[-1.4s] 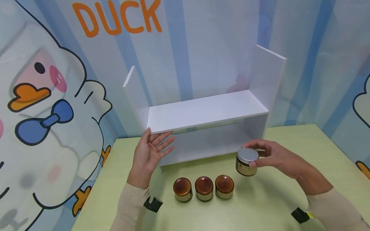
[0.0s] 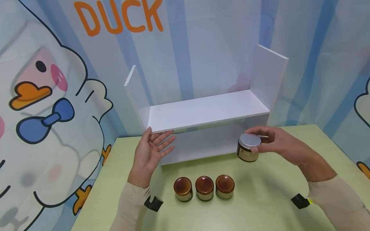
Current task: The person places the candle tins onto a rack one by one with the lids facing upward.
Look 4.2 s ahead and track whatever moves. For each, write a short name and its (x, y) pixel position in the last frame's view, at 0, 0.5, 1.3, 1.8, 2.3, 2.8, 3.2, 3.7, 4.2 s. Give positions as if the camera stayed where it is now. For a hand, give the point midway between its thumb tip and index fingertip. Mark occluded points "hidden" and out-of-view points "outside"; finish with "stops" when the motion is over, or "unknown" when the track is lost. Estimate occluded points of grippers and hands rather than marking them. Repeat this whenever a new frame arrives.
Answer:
amber candle jar with silver lid: (249, 148) (249, 143) (248, 134) (249, 131) (247, 126) (245, 121) (243, 119) (242, 116) (244, 113)
right hand: (244, 140) (245, 136) (243, 127) (244, 125) (243, 120) (241, 115) (238, 111) (236, 109) (238, 107)

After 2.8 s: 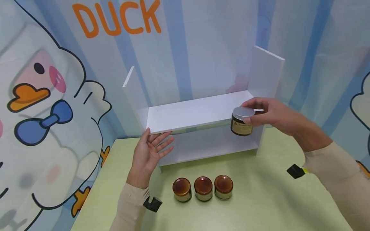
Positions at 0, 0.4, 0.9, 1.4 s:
amber candle jar with silver lid: (242, 121) (241, 119) (240, 116) (242, 113)
right hand: (239, 115) (235, 111) (234, 109) (236, 107)

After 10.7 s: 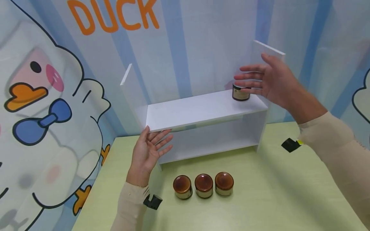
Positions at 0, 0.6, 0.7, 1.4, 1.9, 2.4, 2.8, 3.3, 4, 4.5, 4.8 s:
right hand: (243, 67) (247, 91) (247, 96) (244, 123) (240, 136) (238, 146) (237, 151) (236, 153) (232, 162) (230, 166) (228, 169)

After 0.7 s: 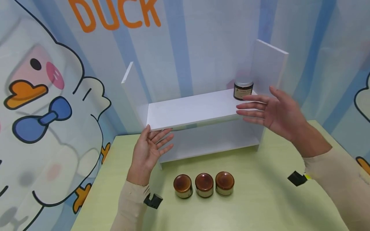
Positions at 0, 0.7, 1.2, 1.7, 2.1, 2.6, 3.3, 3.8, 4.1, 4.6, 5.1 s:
right hand: (249, 96) (245, 123) (241, 136) (240, 146) (238, 151) (237, 153) (233, 162) (231, 166) (228, 169) (225, 173) (221, 175)

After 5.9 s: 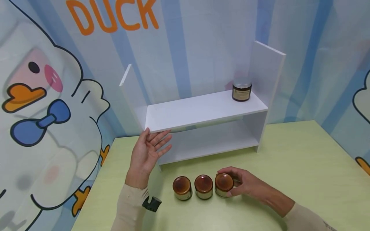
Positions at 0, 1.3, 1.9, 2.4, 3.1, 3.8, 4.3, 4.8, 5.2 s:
right hand: (219, 178) (220, 178) (222, 176) (224, 176) (225, 173) stops

